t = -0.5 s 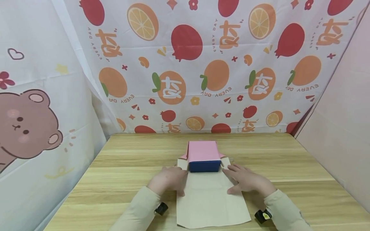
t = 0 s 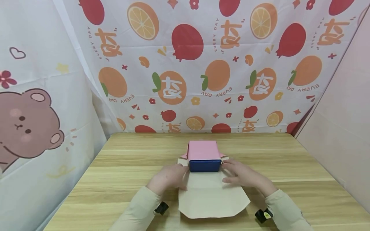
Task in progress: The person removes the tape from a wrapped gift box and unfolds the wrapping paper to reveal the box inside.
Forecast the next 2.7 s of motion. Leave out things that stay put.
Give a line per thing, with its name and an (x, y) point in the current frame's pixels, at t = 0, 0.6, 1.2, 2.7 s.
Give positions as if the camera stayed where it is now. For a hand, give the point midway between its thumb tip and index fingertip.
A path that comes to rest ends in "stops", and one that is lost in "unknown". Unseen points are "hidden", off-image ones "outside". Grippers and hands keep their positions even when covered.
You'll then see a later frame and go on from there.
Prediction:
left hand: (177, 182) (179, 166) (176, 143) unknown
right hand: (213, 173) (214, 159) (211, 140) (211, 148)

